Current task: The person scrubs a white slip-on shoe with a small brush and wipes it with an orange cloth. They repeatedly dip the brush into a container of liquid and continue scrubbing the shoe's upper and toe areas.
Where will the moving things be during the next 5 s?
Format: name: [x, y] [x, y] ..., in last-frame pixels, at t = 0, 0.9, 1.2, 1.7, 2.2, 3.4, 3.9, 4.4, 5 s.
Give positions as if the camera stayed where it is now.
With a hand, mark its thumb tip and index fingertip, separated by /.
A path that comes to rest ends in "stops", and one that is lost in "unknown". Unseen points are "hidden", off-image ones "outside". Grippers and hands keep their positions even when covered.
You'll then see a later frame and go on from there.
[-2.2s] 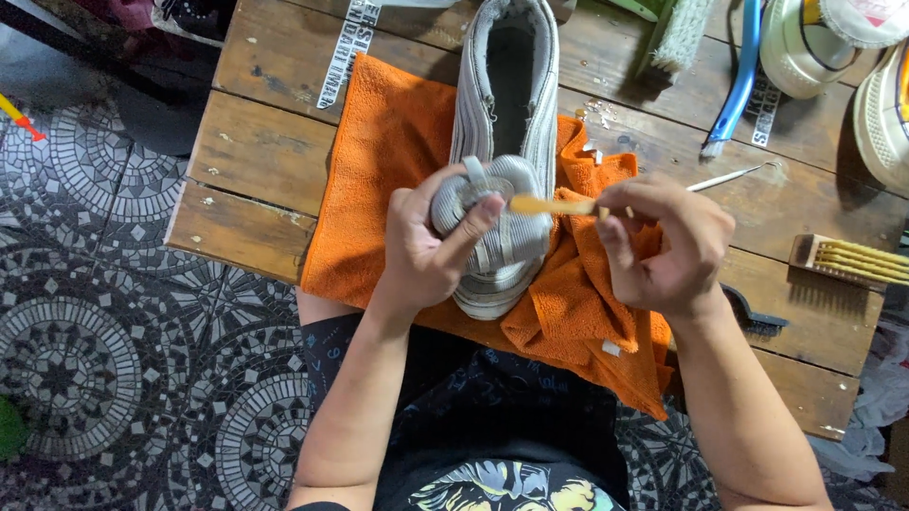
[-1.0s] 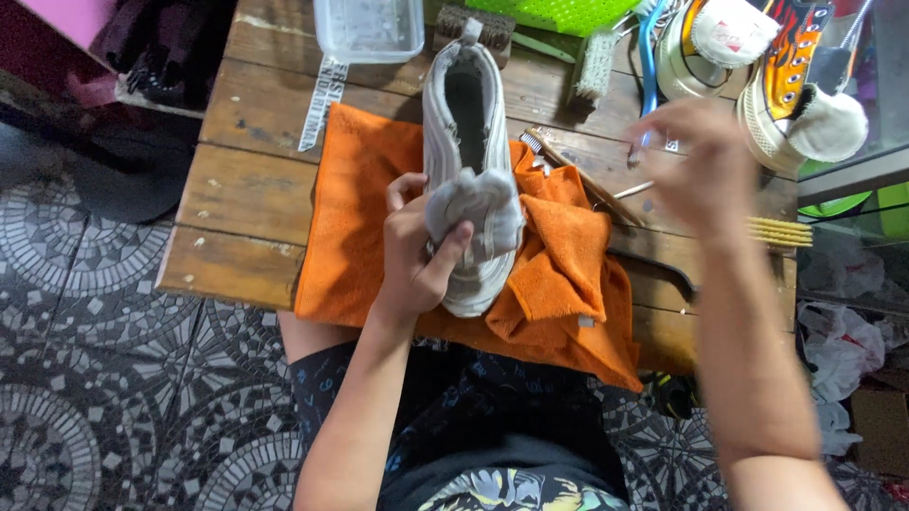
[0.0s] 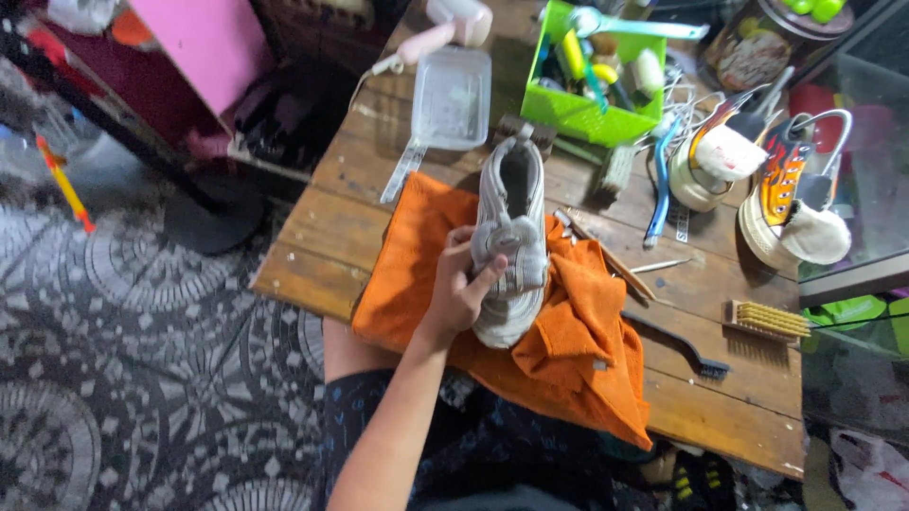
white sneaker: [510, 238] [517, 235] [514, 227] [500, 217] [498, 214] [491, 219] stops
bamboo toothbrush: [608, 257] [608, 257] [608, 257] [608, 257] [484, 107] [458, 118] [458, 120] [456, 116] [462, 113]
left hand: [504, 259]/[511, 255] [523, 261]/[519, 250] [509, 251]/[504, 249] [507, 273]/[503, 239] [480, 275]/[484, 257] [502, 256]/[464, 270] [502, 256]/[463, 271] [502, 256]/[461, 273] [501, 255]/[471, 271]
right hand: [846, 114]/[854, 100] [587, 245]/[591, 235] [595, 241]/[598, 231] [634, 223]/[640, 216] [546, 124]/[535, 115] [515, 122]/[509, 129] [516, 126]/[505, 127] [532, 126]/[528, 134] [530, 124]/[515, 124]

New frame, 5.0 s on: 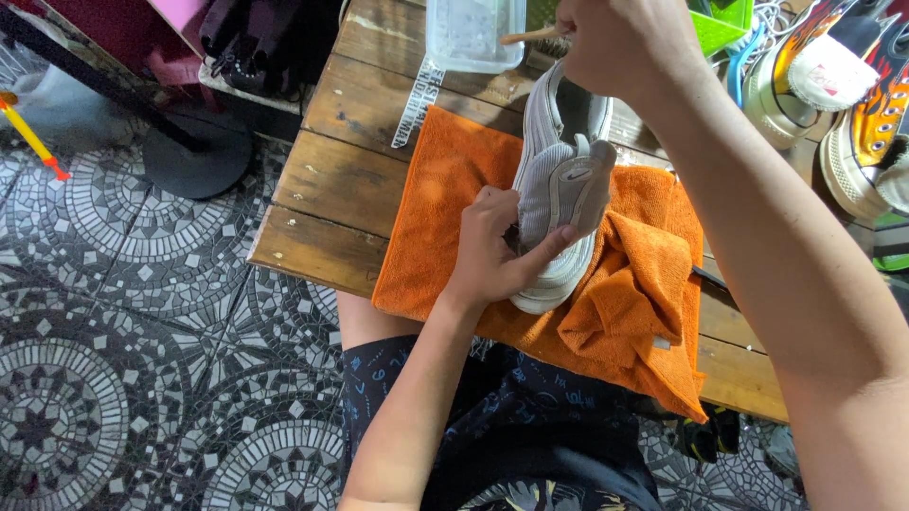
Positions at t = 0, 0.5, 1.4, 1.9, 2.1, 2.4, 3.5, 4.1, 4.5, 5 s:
white sneaker: [562, 185] [562, 178] [567, 174] [574, 167] [573, 169] stops
bamboo toothbrush: [544, 33] [583, 46] [664, 73] [711, 157] [701, 166] [696, 181] [652, 216] [627, 215] [634, 215] [641, 197]
left hand: [573, 231]/[527, 245] [575, 231]/[551, 234] [567, 214]/[561, 198] [559, 205]/[556, 196] [555, 207]/[550, 197] [554, 208]/[552, 199] [559, 202]/[531, 241] [559, 204]/[549, 232] stops

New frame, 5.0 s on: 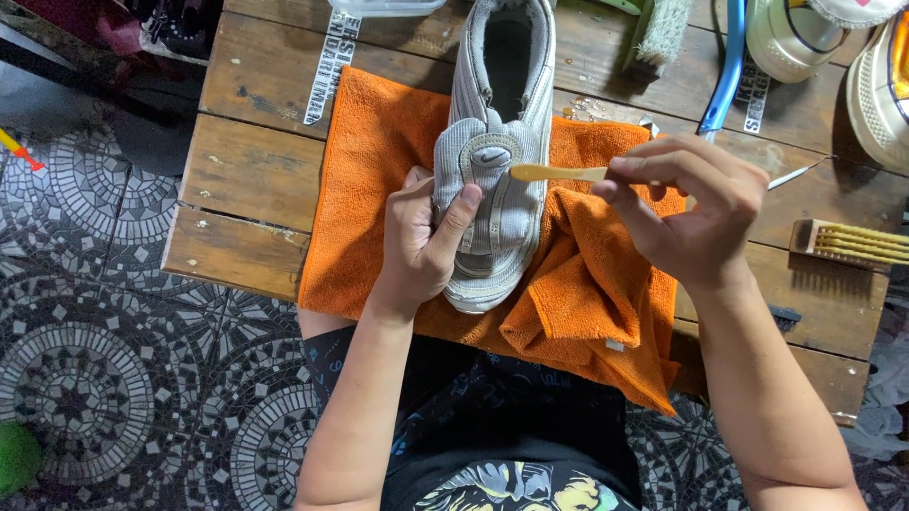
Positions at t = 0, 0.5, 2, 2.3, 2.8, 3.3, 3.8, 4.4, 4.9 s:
bamboo toothbrush: [585, 173] [587, 172] [578, 209] [587, 202] [589, 184] [585, 172] [559, 208] [571, 174] [548, 208]
left hand: [474, 196]/[476, 221] [473, 194]/[466, 229] [471, 195]/[470, 215] [470, 194]/[473, 207] [471, 194]/[474, 211] [474, 196]/[475, 217] [477, 197]/[469, 229] [475, 202]/[463, 242] [473, 199]/[454, 240]
right hand: [592, 184]/[605, 184] [593, 183]/[612, 178] [586, 208]/[608, 202] [593, 199]/[613, 191] [592, 191]/[611, 188] [588, 182]/[608, 177] [571, 199]/[588, 195] [569, 191]/[589, 186] [564, 202]/[581, 199]

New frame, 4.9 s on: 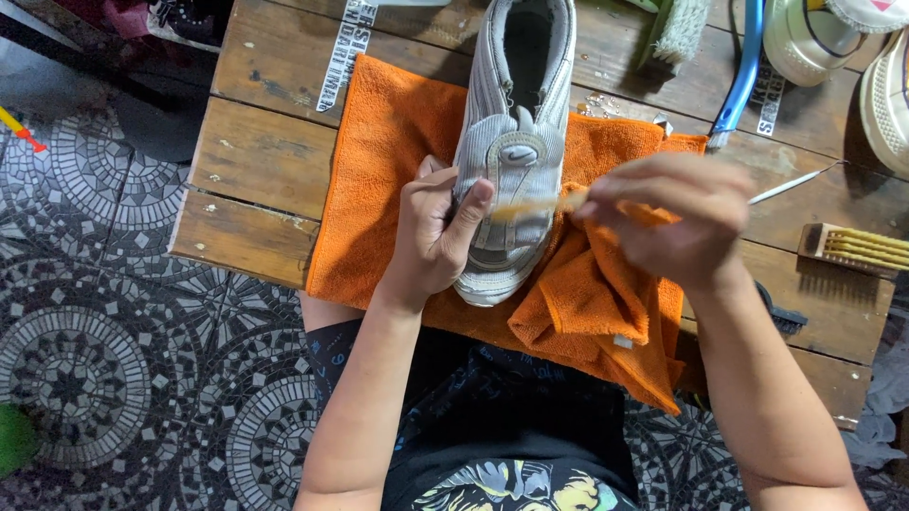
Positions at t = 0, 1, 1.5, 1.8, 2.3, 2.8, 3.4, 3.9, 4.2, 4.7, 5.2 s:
bamboo toothbrush: [562, 203] [578, 199] [571, 206] [555, 214] [563, 193] [573, 174] [559, 179] [566, 177] [559, 175] [563, 160] [574, 153]
left hand: [490, 191]/[467, 232] [494, 191]/[463, 235] [490, 188]/[477, 234] [489, 185]/[476, 232] [469, 194]/[455, 238] [545, 256]/[522, 186] [545, 258]/[513, 207] [548, 257]/[515, 200] [533, 218]/[494, 225] [531, 211]/[500, 212] [526, 218]/[494, 228]
right hand: [579, 197]/[596, 195] [585, 204]/[600, 200] [585, 198]/[591, 196] [572, 197]/[578, 200] [567, 206]/[587, 195] [576, 193]/[592, 188] [564, 197]/[582, 193] [567, 185]/[578, 185] [568, 185]/[573, 185] [570, 172]/[574, 175] [573, 167]/[579, 170]

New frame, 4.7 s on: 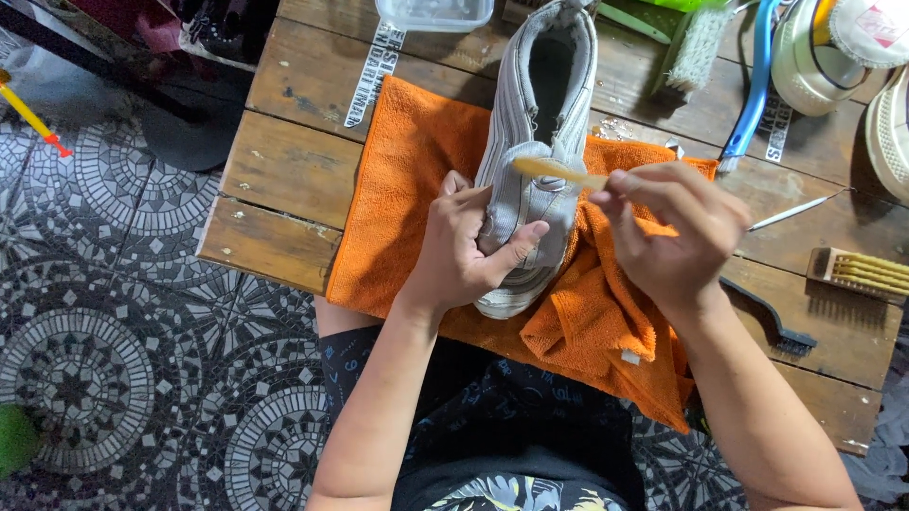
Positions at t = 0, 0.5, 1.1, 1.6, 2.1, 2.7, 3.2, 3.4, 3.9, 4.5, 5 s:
bamboo toothbrush: [582, 179] [593, 172] [587, 183] [595, 177] [600, 174] [567, 215] [555, 225] [564, 200] [612, 158] [623, 181] [591, 195]
left hand: [552, 226]/[521, 226] [546, 232]/[514, 241] [541, 231]/[520, 240] [548, 232]/[518, 231] [545, 227]/[512, 232] [542, 225]/[516, 235] [541, 232]/[514, 234] [538, 233]/[512, 234] [536, 223]/[505, 243] [511, 213]/[511, 199] [527, 228]/[529, 192]
right hand: [589, 190]/[593, 193] [592, 185]/[597, 188] [594, 189]/[598, 191] [596, 189]/[605, 189] [596, 183]/[603, 190] [583, 202]/[592, 205] [580, 210]/[586, 212] [584, 203]/[589, 215] [617, 166]/[636, 167] [619, 184]/[634, 174] [591, 202]/[603, 194]

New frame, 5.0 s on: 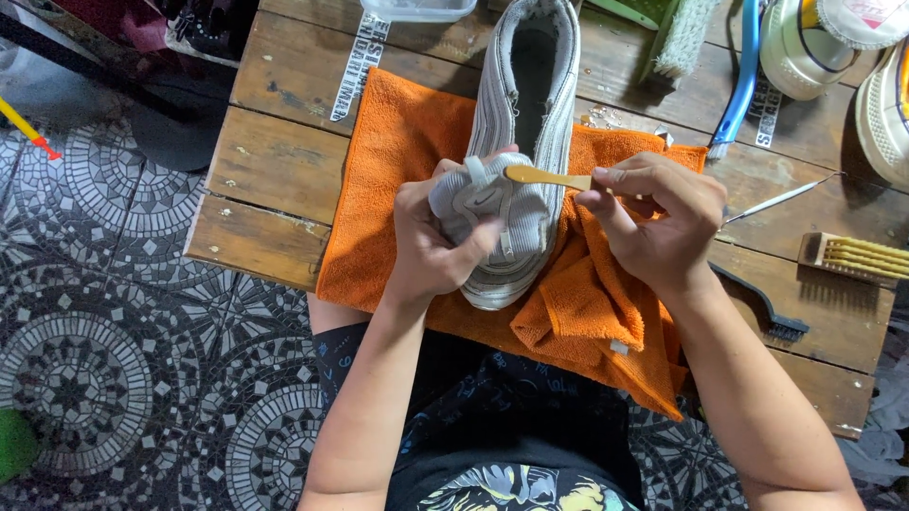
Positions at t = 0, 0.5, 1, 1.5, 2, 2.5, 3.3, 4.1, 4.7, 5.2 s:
bamboo toothbrush: [577, 182] [585, 189] [596, 193] [584, 185] [589, 196] [584, 188] [568, 211] [586, 192] [562, 216] [569, 228]
left hand: [512, 218]/[513, 180] [512, 211]/[509, 200] [516, 217]/[502, 228] [510, 210]/[513, 194] [517, 214]/[513, 214] [510, 205]/[496, 216] [502, 197]/[499, 206] [505, 192]/[492, 214] [494, 188]/[490, 209] [499, 183]/[490, 206]
right hand: [577, 189]/[590, 181] [594, 194]/[605, 184] [602, 194]/[614, 184] [590, 192]/[605, 184] [588, 192]/[592, 190] [588, 192]/[587, 189] [579, 205]/[583, 205] [590, 192]/[591, 186] [574, 211]/[575, 219] [572, 227]/[585, 237]

